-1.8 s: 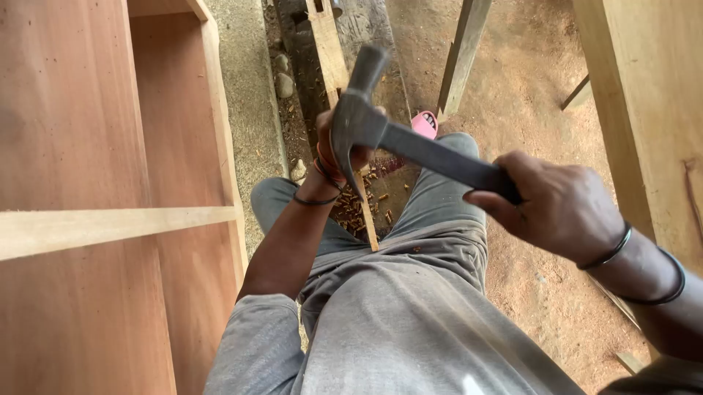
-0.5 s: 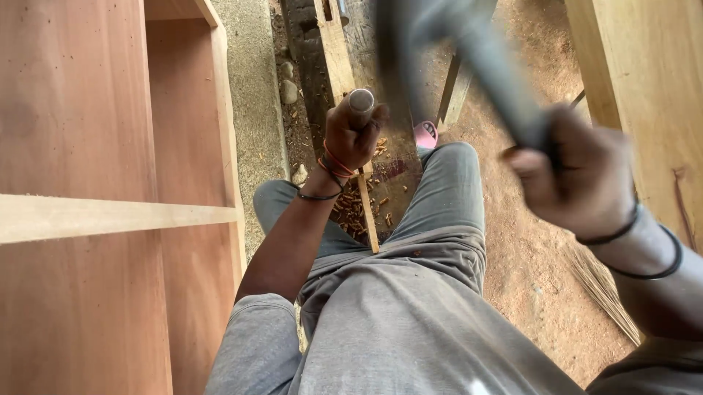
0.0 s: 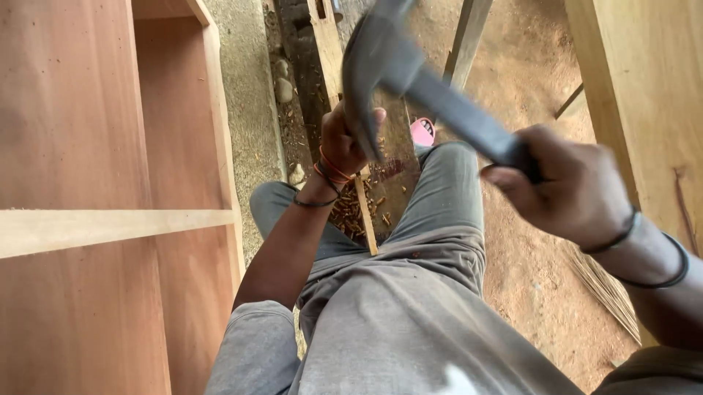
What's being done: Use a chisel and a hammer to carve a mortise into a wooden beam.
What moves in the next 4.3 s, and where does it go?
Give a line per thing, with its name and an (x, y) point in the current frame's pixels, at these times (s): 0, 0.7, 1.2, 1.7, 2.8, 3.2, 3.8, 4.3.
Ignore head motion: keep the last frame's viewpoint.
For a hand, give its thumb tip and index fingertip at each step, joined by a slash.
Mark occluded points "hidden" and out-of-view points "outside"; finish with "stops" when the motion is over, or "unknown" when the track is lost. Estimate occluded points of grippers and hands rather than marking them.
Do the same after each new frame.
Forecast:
steel claw hammer with black handle: (445, 104) (559, 95) (516, 95) (444, 166) (454, 196) (456, 194) (453, 194) (458, 170)
chisel with dark metal-capped handle: (356, 119) (358, 120) (357, 122) (371, 154) (339, 74) (337, 81) (335, 78) (358, 112)
left hand: (381, 112)/(373, 114) (385, 113)/(375, 116) (385, 116)/(376, 115) (393, 151)/(383, 149) (328, 44)/(340, 59) (312, 47)/(349, 63) (338, 81)/(353, 85) (380, 111)/(372, 111)
right hand: (488, 178)/(514, 161) (509, 170)/(529, 142) (502, 180)/(524, 160) (454, 215)/(468, 215) (459, 220)/(471, 231) (460, 218)/(472, 229) (456, 219)/(470, 231) (470, 204)/(480, 214)

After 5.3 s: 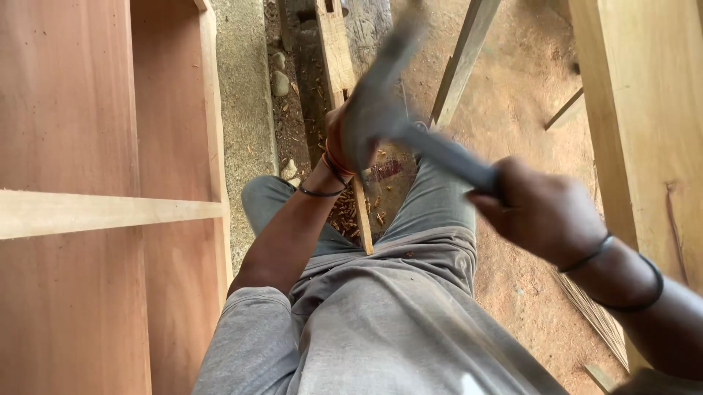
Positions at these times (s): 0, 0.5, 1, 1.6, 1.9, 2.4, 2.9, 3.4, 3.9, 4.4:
steel claw hammer with black handle: (434, 148) (529, 108) (545, 122) (433, 160) (426, 168) (444, 201) (442, 198) (443, 193) stops
chisel with dark metal-capped handle: (363, 114) (364, 121) (365, 124) (352, 94) (346, 81) (336, 59) (348, 66) (337, 60) (338, 58) (345, 86)
left hand: (386, 123)/(378, 111) (381, 121)/(375, 118) (385, 129)/(377, 123) (385, 128)/(381, 112) (383, 154)/(368, 124) (338, 44)/(348, 61) (335, 29)/(356, 58) (313, 12)/(348, 41) (336, 44)/(352, 59) (326, 43)/(351, 70)
right hand: (471, 186)/(500, 173) (503, 185)/(524, 163) (503, 186)/(525, 177) (459, 208)/(486, 192) (452, 217)/(471, 199) (450, 228)/(460, 236) (452, 220)/(464, 231) (452, 215)/(462, 227) stops

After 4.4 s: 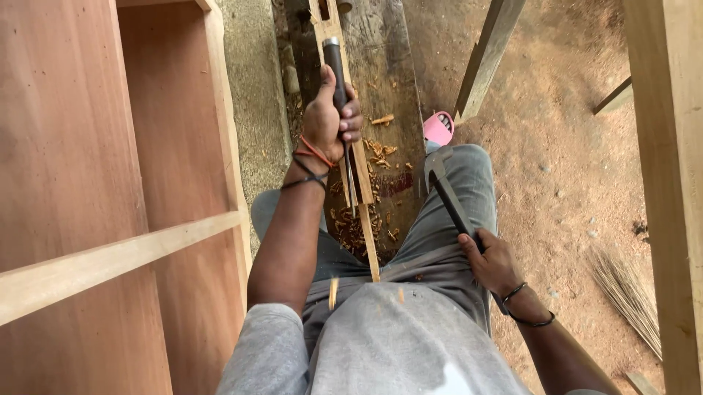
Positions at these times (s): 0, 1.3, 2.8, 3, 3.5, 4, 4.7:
steel claw hammer with black handle: (453, 206) (430, 235) (439, 252) (456, 259) (466, 269) (466, 269) (436, 245)
chisel with dark metal-capped handle: (342, 113) (328, 286) (285, 261) (293, 254) (299, 252) (292, 249) (285, 252)
long pale wooden beam with mortises: (328, 31) (328, 31) (328, 31) (328, 31) (335, 49) (335, 51) (335, 78)
left hand: (319, 70)/(347, 96) (354, 292)/(355, 279) (302, 256)/(291, 257) (309, 250)/(295, 249) (314, 244)/(304, 245) (308, 243)/(296, 246) (315, 245)/(307, 235)
right hand: (461, 236)/(471, 246) (446, 277)/(457, 256) (446, 203)/(462, 203) (405, 215)/(430, 170) (348, 223)/(375, 158) (359, 230)/(375, 153) (432, 268)/(447, 245)

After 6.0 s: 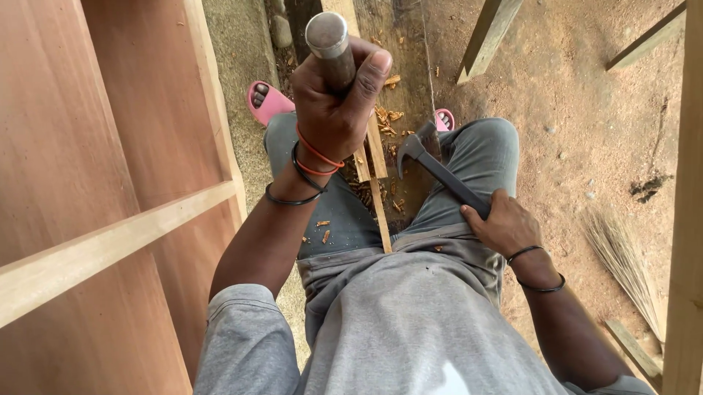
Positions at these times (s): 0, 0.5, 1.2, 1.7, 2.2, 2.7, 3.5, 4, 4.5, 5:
steel claw hammer with black handle: (456, 187) (456, 185) (619, 114) (534, 220) (495, 241) (487, 226) (535, 250) (502, 243) outside (501, 224)
chisel with dark metal-capped handle: (338, 71) (350, 81) (375, 113) hidden hidden hidden hidden hidden (377, 127) (362, 95)
left hand: (379, 61)/(381, 64) (390, 65)/(389, 71) (415, 99)/(405, 98) (398, 105)/(403, 106) (405, 133)/(406, 121) (411, 112)/(407, 108) (402, 117)/(393, 107) (389, 118)/(394, 112) (414, 125)/(399, 134) (399, 135)/(376, 100)
right hand: (465, 208)/(495, 209) (462, 204)/(493, 205) (555, 165)/(590, 175) (565, 191)/(599, 196) (537, 197)/(558, 203) (531, 200)/(546, 204) (553, 203)/(576, 196) (530, 196)/(552, 197) (584, 189)/(620, 172) (530, 197)/(545, 201)

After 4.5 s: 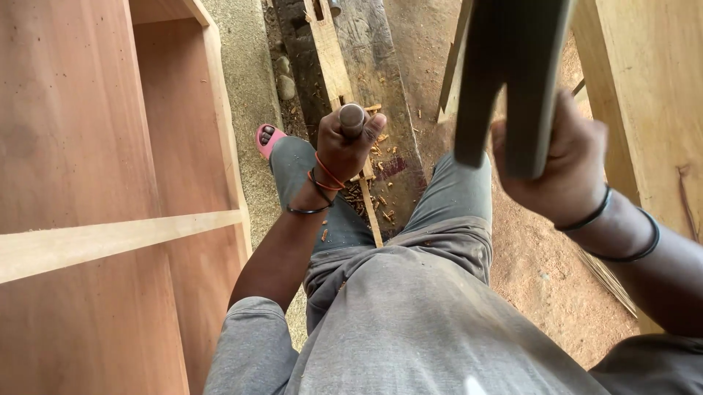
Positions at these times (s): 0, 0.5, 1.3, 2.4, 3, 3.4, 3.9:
steel claw hammer with black handle: (527, 77) (421, 131) (466, 203) (466, 192) (464, 190) (460, 182) (546, 47)
chisel with dark metal-capped handle: (350, 127) (337, 107) (318, 80) (320, 83) (321, 87) (320, 87) (345, 99)
left hand: (380, 121)/(369, 131) (369, 132)/(347, 107) (323, 47)/(328, 72) (343, 68)/(339, 82) (345, 73)/(338, 89) (344, 75)/(339, 86) (372, 90)/(363, 95)
right hand: (496, 124)/(520, 108) (477, 157)/(489, 157) (467, 238)/(475, 238) (469, 223)/(475, 221) (468, 222)/(473, 218) (463, 216)/(473, 216) (506, 118)/(531, 116)

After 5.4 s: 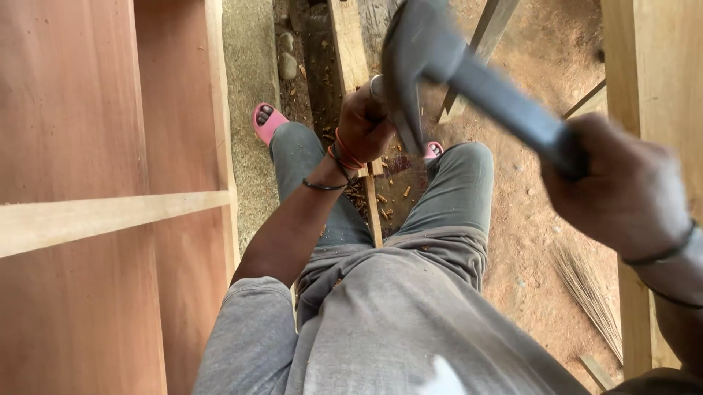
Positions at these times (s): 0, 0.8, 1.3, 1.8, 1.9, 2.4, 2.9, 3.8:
steel claw hammer with black handle: (494, 97) (452, 139) (474, 174) (475, 208) (472, 207) (471, 206) (472, 199) (484, 209)
chisel with dark metal-capped handle: (376, 97) (363, 86) (356, 80) (366, 80) (358, 68) (270, 189) (290, 200) (287, 207)
left hand: (405, 101)/(403, 101) (406, 118)/(402, 101) (380, 58)/(376, 70) (350, 33)/(377, 59) (340, 26)/(372, 52) (289, 189)/(283, 187) (302, 196)/(295, 196) (304, 208)/(299, 213)
right hand: (545, 153)/(565, 149) (505, 171)/(516, 170) (466, 213)/(478, 218) (475, 237)/(483, 240) (471, 240)/(479, 239) (472, 235)/(476, 233) (463, 228)/(475, 227) (473, 234)/(486, 235)

